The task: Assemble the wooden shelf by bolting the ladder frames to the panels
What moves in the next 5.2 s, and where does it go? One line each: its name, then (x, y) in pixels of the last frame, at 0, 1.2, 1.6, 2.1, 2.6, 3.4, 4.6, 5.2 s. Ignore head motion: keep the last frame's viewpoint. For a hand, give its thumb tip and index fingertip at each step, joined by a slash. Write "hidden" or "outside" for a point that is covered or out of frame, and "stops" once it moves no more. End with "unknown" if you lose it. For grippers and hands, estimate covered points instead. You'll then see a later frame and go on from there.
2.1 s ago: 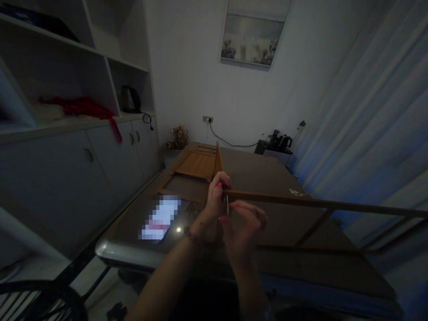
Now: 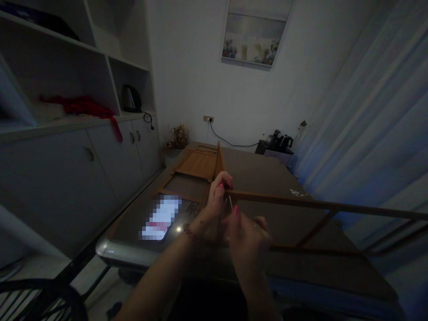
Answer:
long wooden ladder frame: (318, 204) (321, 205) (320, 205) (318, 204) (319, 204) (313, 205) (311, 205) (309, 203)
right hand: (234, 212)/(228, 226) (226, 219)/(225, 213) (237, 209)/(228, 210) (235, 221)/(223, 226) (267, 228)/(259, 233) (201, 267)/(197, 255) unknown

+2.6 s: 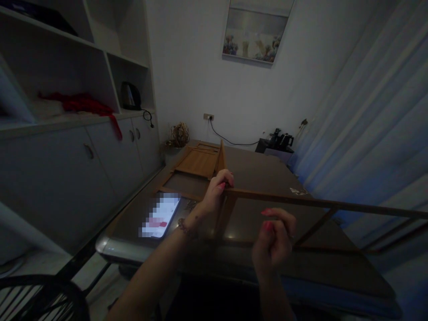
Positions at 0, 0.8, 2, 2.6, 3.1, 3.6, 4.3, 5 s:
long wooden ladder frame: (318, 202) (313, 203) (310, 203) (308, 201) (288, 198) (282, 199) (278, 198) (283, 198)
solid wooden shelf panel: (221, 160) (221, 161) (221, 162) (218, 161) (214, 165) stops
left hand: (222, 184)/(229, 188) (222, 183)/(230, 189) (222, 183)/(228, 190) (225, 180)/(232, 189) (230, 183)/(239, 190) (233, 178)/(239, 190) (226, 181)/(235, 190) (224, 182)/(235, 190)
right hand: (266, 225)/(258, 231) (200, 264)/(197, 252) unknown

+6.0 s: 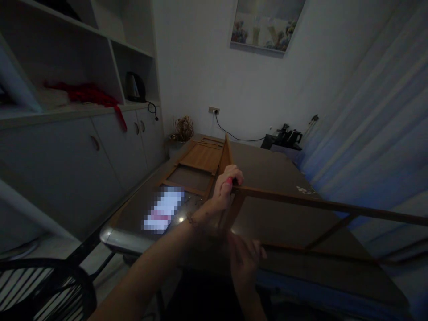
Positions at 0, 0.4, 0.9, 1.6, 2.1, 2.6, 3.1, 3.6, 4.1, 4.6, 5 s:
long wooden ladder frame: (333, 205) (337, 208) (337, 211) (330, 208) (308, 204) (273, 193) (267, 192) (265, 192) (268, 195) stops
solid wooden shelf panel: (225, 157) (229, 157) (230, 157) (230, 159) (223, 162) stops
left hand: (229, 180)/(237, 188) (229, 179)/(236, 189) (232, 183)/(235, 190) (243, 183)/(238, 189) (246, 186)/(240, 193) (245, 188)/(240, 196) (249, 189)/(243, 198) (249, 189)/(244, 197) (251, 192)/(255, 195) (255, 195)/(250, 200) (251, 193)/(247, 200)
right hand: (230, 241)/(227, 234) (230, 235)/(229, 228) (228, 231)/(224, 226) (224, 243)/(228, 232) (217, 245)/(215, 245) (219, 254)/(215, 249) (223, 256)/(216, 251) (221, 253)/(216, 248) (222, 252)/(220, 254) (225, 253)/(223, 256) (251, 230)/(250, 233)

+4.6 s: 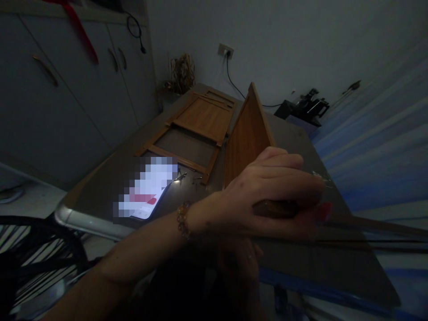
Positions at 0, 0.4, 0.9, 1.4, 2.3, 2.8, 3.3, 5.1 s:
long wooden ladder frame: (374, 226) (382, 229) (378, 227) (363, 224) (359, 220) (366, 220) (386, 222) hidden
solid wooden shelf panel: (248, 136) (252, 137) (257, 139) (252, 138) (252, 141) (256, 141) (261, 136) hidden
left hand: (326, 213)/(297, 212) (321, 212)/(294, 211) (331, 216)/(289, 210) (336, 219)/(308, 212) (339, 220)/(342, 209) (339, 218)/(324, 211) (345, 221)/(300, 215) unknown
right hand: (226, 248)/(223, 250) (260, 222)/(257, 222) (255, 230)/(256, 224) (258, 239)/(255, 237) (258, 237)/(260, 233) (257, 214)/(256, 216) unknown

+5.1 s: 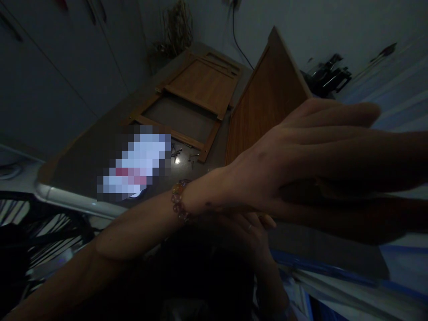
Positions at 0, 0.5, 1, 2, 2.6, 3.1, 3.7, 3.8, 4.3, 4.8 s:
solid wooden shelf panel: hidden (266, 100) (264, 100) hidden (270, 91) (287, 91) (311, 95) (312, 95) (314, 95) hidden
right hand: (231, 225)/(218, 218) (227, 219)/(226, 216) (225, 216)/(230, 215) (224, 215)/(230, 212) (227, 216)/(233, 218) (226, 222)/(236, 221) (225, 228)/(239, 228) (225, 228)/(239, 226) (250, 238)/(255, 223) (255, 269)/(251, 242)

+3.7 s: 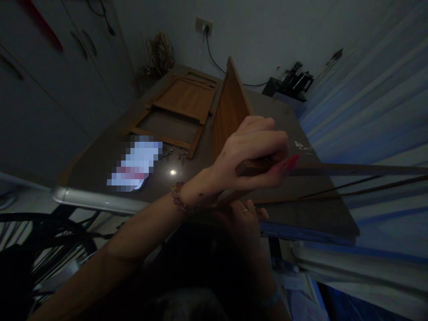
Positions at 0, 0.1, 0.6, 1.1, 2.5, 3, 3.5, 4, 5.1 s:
long wooden ladder frame: (361, 170) (363, 171) (355, 171) (346, 173) (349, 169) (348, 173) (347, 177) (346, 176) (341, 175)
left hand: (295, 160)/(269, 165) (296, 161)/(269, 166) (295, 162)/(271, 169) (293, 164)/(271, 170) (296, 162)/(270, 168) (291, 161)/(269, 166) (290, 161)/(276, 160) stops
right hand: (216, 211)/(229, 211) (216, 211)/(228, 210) (236, 214)/(239, 203) (243, 238)/(240, 220) (233, 254)/(224, 250) (235, 243)/(235, 235) (225, 238)/(222, 237) (229, 229)/(229, 231) (223, 214)/(224, 219)

